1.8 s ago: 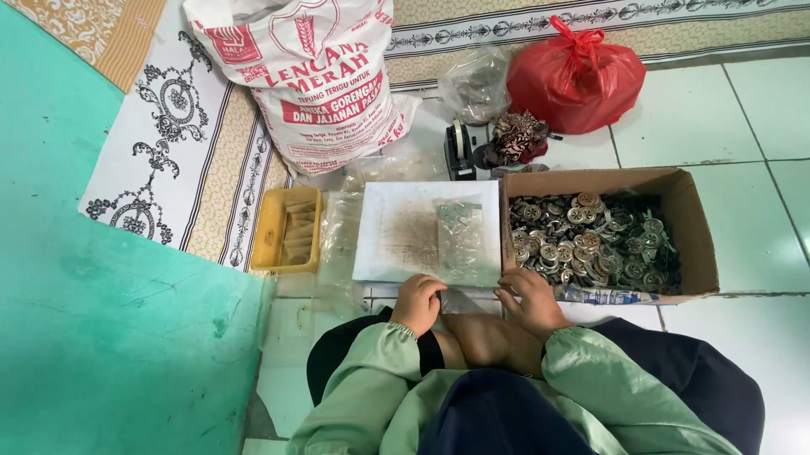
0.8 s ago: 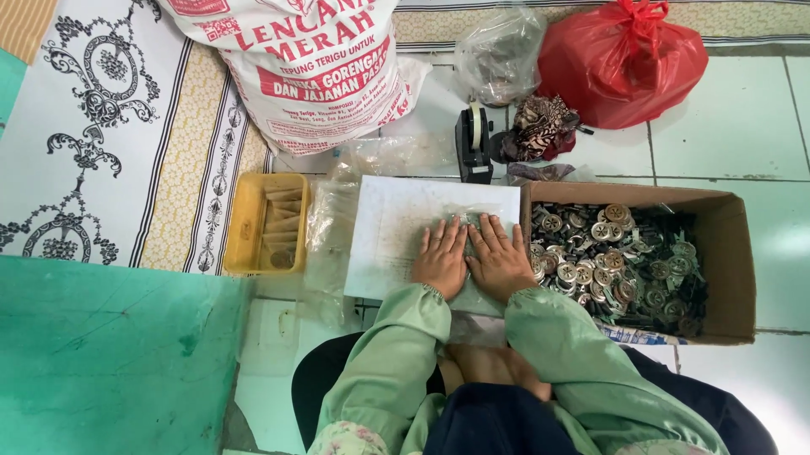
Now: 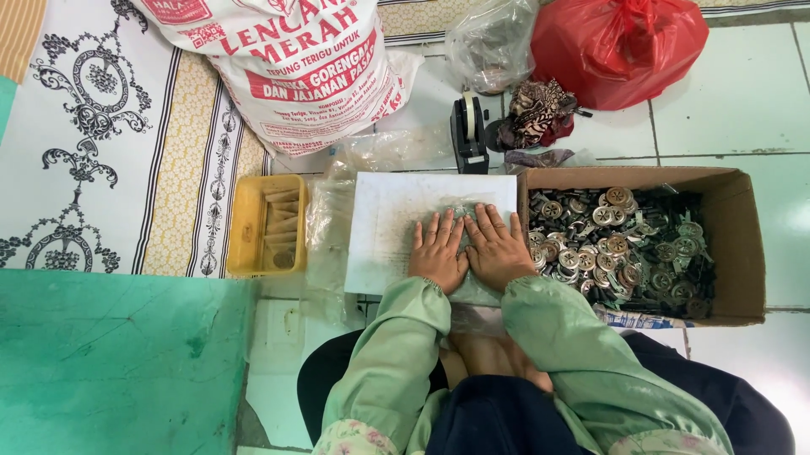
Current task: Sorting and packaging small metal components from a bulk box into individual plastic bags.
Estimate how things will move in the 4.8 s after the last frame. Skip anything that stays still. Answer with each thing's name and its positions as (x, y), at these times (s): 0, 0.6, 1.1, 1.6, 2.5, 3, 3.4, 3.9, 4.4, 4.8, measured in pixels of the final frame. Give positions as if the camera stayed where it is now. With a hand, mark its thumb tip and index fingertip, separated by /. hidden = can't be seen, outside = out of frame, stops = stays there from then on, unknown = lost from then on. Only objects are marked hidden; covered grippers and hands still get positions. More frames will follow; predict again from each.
clear plastic bag of small metal parts: (468, 246) (467, 248) (465, 248) (463, 248) (470, 266) stops
left hand: (461, 255)/(462, 218) (463, 258)/(461, 219) (459, 260)/(458, 224) (459, 290)/(461, 262) (441, 328)/(451, 313) (447, 322)/(445, 319) (448, 304)/(445, 299) (445, 297)/(435, 266) (457, 310)/(455, 308) (459, 314)/(457, 314)
right hand: (470, 249)/(468, 217) (471, 251)/(469, 219) (470, 269)/(469, 240) (468, 273)/(468, 240) (508, 323)/(496, 303) (498, 322)/(496, 317) (497, 304)/(494, 296) (493, 301)/(511, 290) (490, 302)/(499, 294) (490, 315)/(491, 308)

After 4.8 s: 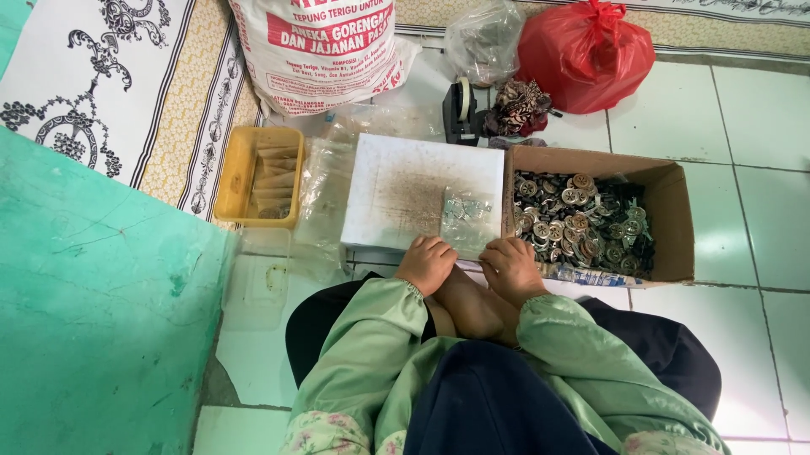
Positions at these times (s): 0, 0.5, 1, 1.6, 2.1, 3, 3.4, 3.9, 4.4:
clear plastic bag of small metal parts: (468, 220) (471, 219) (473, 221) (471, 227) (475, 220) (475, 239) (475, 236) (479, 225) (478, 212)
left hand: (454, 257)/(452, 257) (452, 249)/(453, 236) (459, 257)/(457, 250) (459, 252)/(456, 249) (455, 220)/(455, 217) (473, 271)/(481, 243) (468, 278)/(479, 243) (469, 257)/(485, 230) (474, 251)/(477, 216)
right hand: (481, 263)/(482, 256) (490, 255)/(492, 241) (489, 253)/(495, 241) (486, 254)/(484, 249) (497, 222)/(494, 215) (488, 256)/(496, 241) (475, 281)/(484, 242) (482, 280)/(487, 235) (485, 124)/(486, 122)

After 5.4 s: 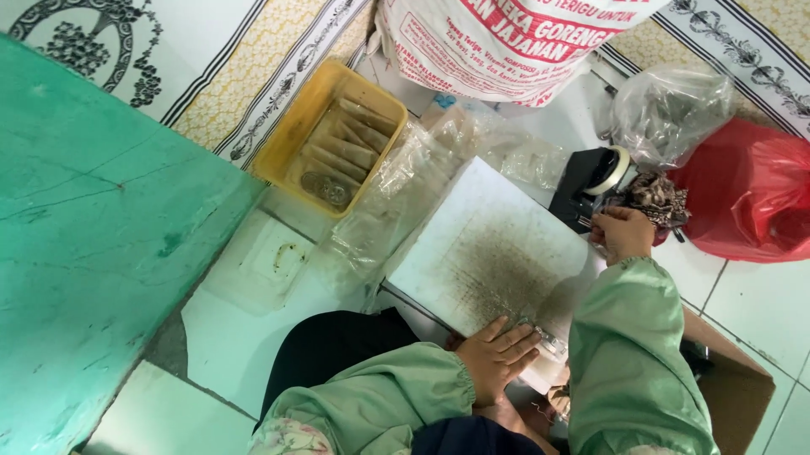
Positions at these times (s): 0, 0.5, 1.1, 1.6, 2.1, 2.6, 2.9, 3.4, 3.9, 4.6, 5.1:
strip of clear tape: (590, 221) (581, 227) (601, 274) (624, 327) (556, 366) (549, 360) (549, 361) hidden hidden hidden hidden
left hand: (527, 366)/(542, 343) (523, 373)/(542, 346) (522, 378)/(537, 348) (516, 378)/(545, 355) (508, 388)/(540, 356) (519, 368)/(546, 356) (524, 367)/(545, 360) (531, 366)/(540, 365) (530, 365)/(543, 362) (520, 378)/(536, 365) (525, 375)/(520, 373)
right hand: (599, 217)/(603, 211) (579, 237)/(591, 238) (573, 244)/(588, 243) (621, 330)/(633, 331) (563, 371)/(573, 367) (558, 364)/(568, 364) (554, 367)/(564, 366) (568, 386)/(571, 377) (547, 407)/(552, 390) (520, 390)/(551, 359) (542, 377)/(545, 372)

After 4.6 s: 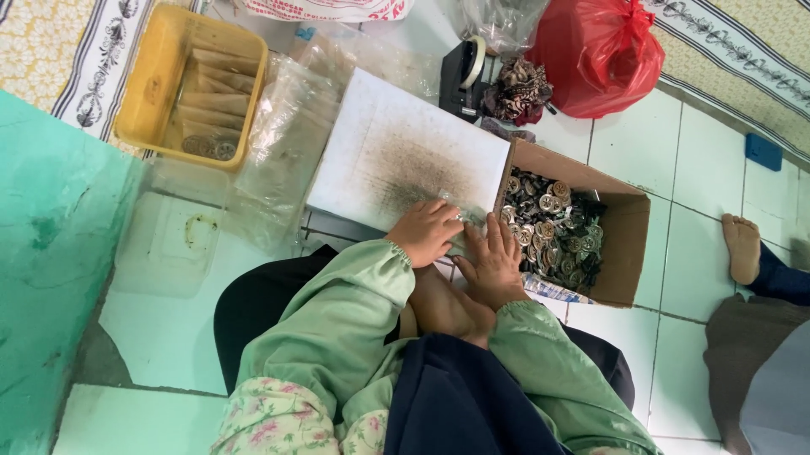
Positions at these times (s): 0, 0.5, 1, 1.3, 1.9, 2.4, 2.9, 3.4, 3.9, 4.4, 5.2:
clear plastic bag of small metal parts: (466, 226) (464, 225) (464, 216) (404, 168) (230, 80) (206, 93) (203, 109) (185, 104) (196, 123) (196, 123) hidden
left hand: (448, 245)/(456, 228) (450, 240)/(446, 238) (450, 216)/(452, 201) (382, 160)/(367, 145) (188, 84)/(153, 91) (178, 80)/(148, 91) (89, 86)/(103, 102) (116, 63)/(117, 77) (393, 185)/(382, 156) (434, 292)/(442, 256) (501, 308)/(511, 283)
right hand: (453, 259)/(469, 224) (466, 240)/(467, 234) (463, 225)/(463, 220) (404, 171)/(407, 163) (218, 67)/(220, 53) (198, 80)/(178, 66) (213, 85)/(221, 91) (184, 83)/(183, 76) (411, 196)/(417, 176) (459, 273)/(474, 249) (537, 304)/(533, 294)

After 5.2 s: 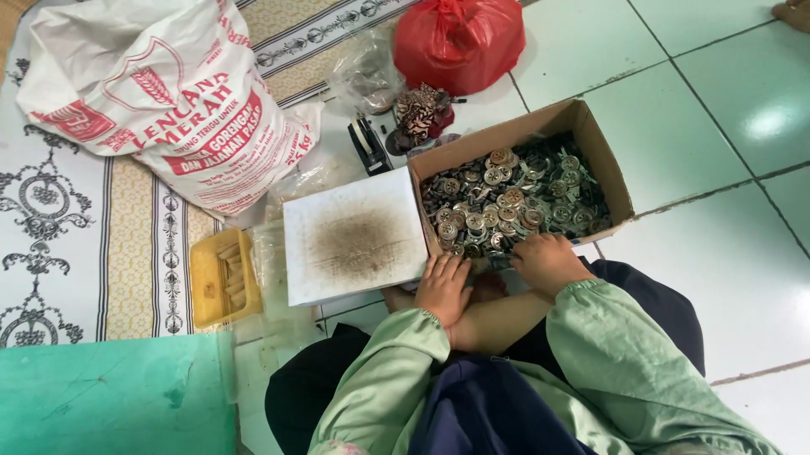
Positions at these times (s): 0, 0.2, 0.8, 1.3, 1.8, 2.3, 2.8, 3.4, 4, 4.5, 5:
small flat silver metal piece: hidden hidden hidden hidden hidden hidden hidden (420, 250) (374, 230) (383, 223) (383, 223)
left hand: (472, 288)/(468, 261) (471, 290)/(469, 258) (471, 284)/(467, 267) (471, 286)/(470, 265) (470, 284)/(469, 264) (488, 247)/(483, 244) (481, 249)/(473, 251) (403, 266)/(400, 250) (360, 253)/(353, 235) (374, 252)/(369, 229) (447, 231)/(443, 215)
right hand: (514, 261)/(517, 253) (516, 276)/(520, 276) (507, 261)/(514, 268) (505, 248)/(506, 248) (551, 212)/(547, 205) (538, 212)/(542, 212) (516, 224)/(519, 220) (433, 251)/(430, 243) (375, 233)/(375, 227) (429, 234)/(424, 227) (530, 220)/(532, 218)

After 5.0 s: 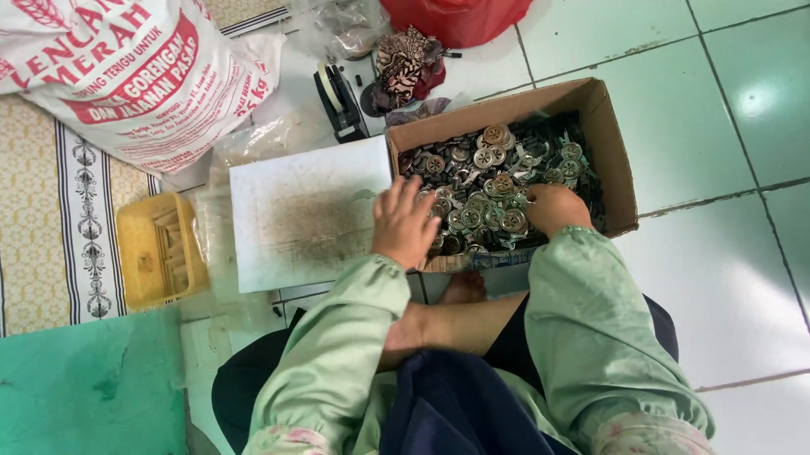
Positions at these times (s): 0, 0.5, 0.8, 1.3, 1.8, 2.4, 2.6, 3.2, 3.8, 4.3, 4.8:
small flat silver metal piece: hidden hidden hidden (388, 198) (373, 196) stops
small flat silver metal piece: hidden hidden hidden hidden hidden hidden hidden hidden (448, 206) (363, 202) (357, 205)
left hand: (437, 215)/(434, 195) (516, 233)/(509, 215) (484, 234)/(493, 204) (372, 237)/(364, 215) (364, 234)/(353, 205) (454, 240)/(456, 220) (468, 241)/(469, 226) (475, 245)/(474, 230) (436, 231)/(433, 207) (343, 233)/(333, 214) (356, 236)/(348, 211)
right hand: (531, 205)/(532, 200) (539, 208)/(539, 207) (510, 208)/(508, 195) (392, 210)/(386, 200) (366, 202)/(362, 196) (512, 213)/(510, 200) (544, 214)/(542, 201) (507, 216)/(509, 205) (467, 203)/(469, 201) (374, 202)/(376, 197) (368, 206)/(373, 200)

